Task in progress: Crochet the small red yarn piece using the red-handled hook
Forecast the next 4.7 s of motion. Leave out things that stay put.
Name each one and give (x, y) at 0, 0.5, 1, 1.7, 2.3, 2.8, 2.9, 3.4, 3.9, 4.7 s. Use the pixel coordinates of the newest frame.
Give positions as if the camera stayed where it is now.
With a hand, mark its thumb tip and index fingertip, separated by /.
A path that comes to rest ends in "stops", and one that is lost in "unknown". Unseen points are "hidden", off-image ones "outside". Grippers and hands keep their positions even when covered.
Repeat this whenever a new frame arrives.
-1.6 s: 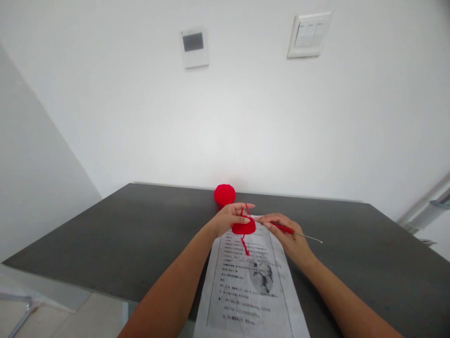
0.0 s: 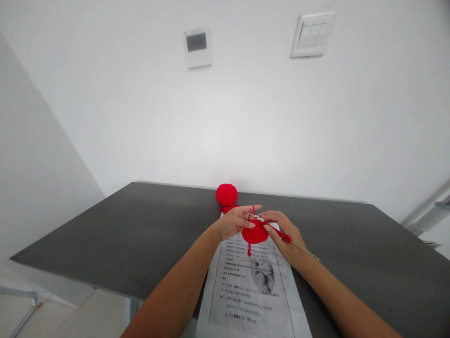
red-handled crochet hook: (283, 237) (280, 240) (286, 238) (288, 233) (290, 229) (284, 236) (285, 235) (287, 230) (290, 228) (282, 237)
small red crocheted piece: (255, 233) (248, 232) (239, 224) (236, 223) (239, 226) (247, 230) (248, 228) (251, 228) (248, 230) (252, 234)
left hand: (255, 228)/(262, 208) (257, 229)/(263, 210) (246, 221)/(255, 206) (244, 224)/(256, 211) (248, 226)/(255, 214) (257, 229)/(260, 208) (256, 231)/(260, 208) (257, 221)/(258, 210) stops
right hand: (267, 225)/(261, 221) (261, 231)/(255, 226) (266, 230)/(260, 225) (269, 227)/(262, 226) (270, 223)/(263, 226) (264, 226)/(260, 226) (264, 225)/(259, 224) (267, 221)/(262, 220) (269, 222)/(263, 224) (264, 227)/(259, 230)

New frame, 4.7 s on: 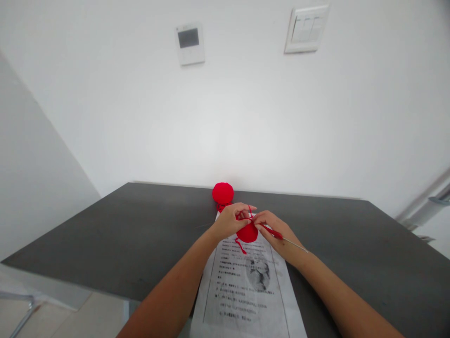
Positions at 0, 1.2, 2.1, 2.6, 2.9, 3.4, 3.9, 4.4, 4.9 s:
red-handled crochet hook: (276, 235) (274, 233) (281, 223) (285, 221) (282, 218) (280, 229) (283, 223) (280, 228) (271, 239)
small red crocheted piece: (247, 232) (246, 222) (239, 225) (242, 226) (246, 224) (250, 230) (248, 226) (249, 227) (252, 224)
left hand: (251, 221)/(256, 210) (248, 214)/(249, 200) (246, 219)/(246, 213) (248, 222)/(251, 213) (250, 220)/(253, 212) (254, 224)/(257, 215) (250, 215)/(249, 214) (256, 221)/(257, 201) (258, 215)/(254, 200)
right hand: (259, 225)/(254, 228) (257, 223)/(252, 220) (261, 219)/(258, 221) (264, 217)/(261, 216) (268, 212)/(265, 211) (259, 222)/(254, 221) (263, 216)/(258, 218) (261, 220)/(256, 220) (257, 225)/(249, 218)

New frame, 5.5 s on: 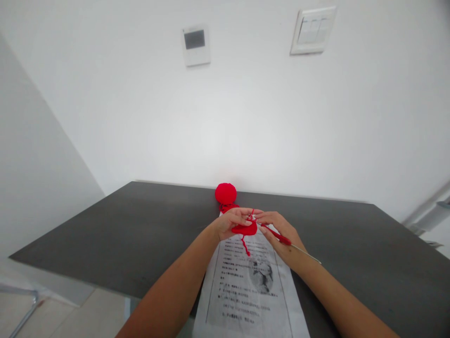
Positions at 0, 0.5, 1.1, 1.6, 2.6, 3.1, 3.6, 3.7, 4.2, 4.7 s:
red-handled crochet hook: (283, 239) (282, 242) (287, 233) (287, 236) (287, 230) (288, 227) (292, 224) (292, 224) (286, 230) (281, 237)
small red crocheted piece: (245, 228) (241, 226) (234, 225) (232, 225) (245, 230) (248, 227) (247, 227) (247, 227) (248, 228) (254, 228)
left hand: (252, 226)/(262, 213) (249, 225)/(261, 210) (243, 224)/(254, 212) (240, 225)/(255, 215) (255, 229)/(259, 215) (255, 219)/(258, 209) (253, 218)/(256, 210) (253, 218)/(256, 210) (254, 220)/(257, 209) (258, 220)/(257, 203)
right hand: (262, 228)/(257, 223) (261, 231)/(253, 226) (265, 227)/(258, 227) (264, 232)/(257, 231) (264, 223)/(260, 223) (266, 219)/(261, 220) (271, 216)/(265, 222) (270, 217)/(264, 222) (266, 221)/(260, 223) (262, 226)/(257, 223)

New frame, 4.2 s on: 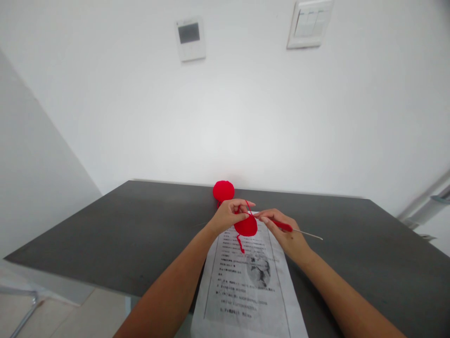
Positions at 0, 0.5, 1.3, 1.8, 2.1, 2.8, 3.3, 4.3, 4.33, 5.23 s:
red-handled crochet hook: (283, 226) (278, 234) (273, 235) (276, 230) (278, 225) (280, 228) (285, 221) (273, 237) (273, 237) (278, 236)
small red crocheted piece: (245, 225) (252, 225) (251, 222) (246, 222) (242, 221) (246, 228) (249, 223) (254, 224) (254, 224) (243, 227)
left hand: (251, 217)/(255, 206) (255, 217)/(254, 200) (257, 214)/(254, 203) (248, 213)/(250, 202) (243, 213)/(249, 207) (251, 225)/(256, 214) (247, 207)/(249, 209) (261, 215)/(252, 194) (261, 215)/(252, 195) (252, 225)/(260, 207)
right hand: (263, 218)/(257, 220) (259, 223)/(254, 220) (257, 222)/(252, 219) (259, 222)/(253, 220) (260, 218)/(255, 220) (260, 223)/(252, 221) (264, 214)/(258, 215) (258, 221)/(253, 218) (258, 221)/(253, 218) (257, 227)/(250, 222)

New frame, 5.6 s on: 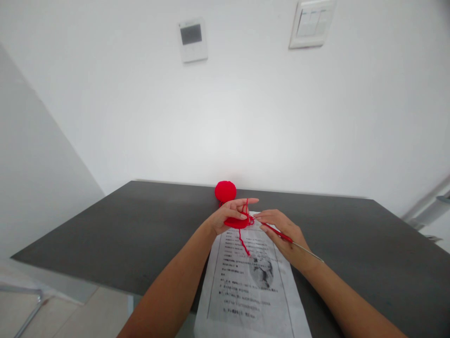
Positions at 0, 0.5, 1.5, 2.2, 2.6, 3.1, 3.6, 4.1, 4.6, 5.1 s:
red-handled crochet hook: (285, 238) (287, 234) (284, 230) (290, 221) (294, 220) (291, 223) (284, 228) (287, 229) stops
small red crocheted piece: (238, 222) (240, 224) (246, 229) (252, 225) (249, 224) (249, 225) (249, 227) (246, 224) stops
right hand: (263, 228)/(255, 223) (265, 227)/(258, 225) (262, 223)/(258, 223) (267, 214)/(264, 215) (272, 211)/(266, 217) (269, 214)/(265, 220) (263, 219)/(260, 225) stops

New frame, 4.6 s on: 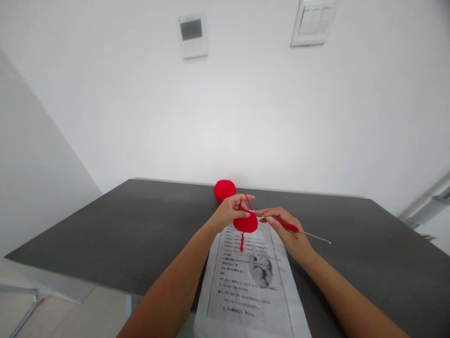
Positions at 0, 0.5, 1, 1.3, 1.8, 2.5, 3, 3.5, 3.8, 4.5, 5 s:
red-handled crochet hook: (290, 227) (288, 228) (284, 232) (283, 232) (282, 234) (280, 237) (272, 238) (279, 224) (282, 218) (277, 224) (278, 225)

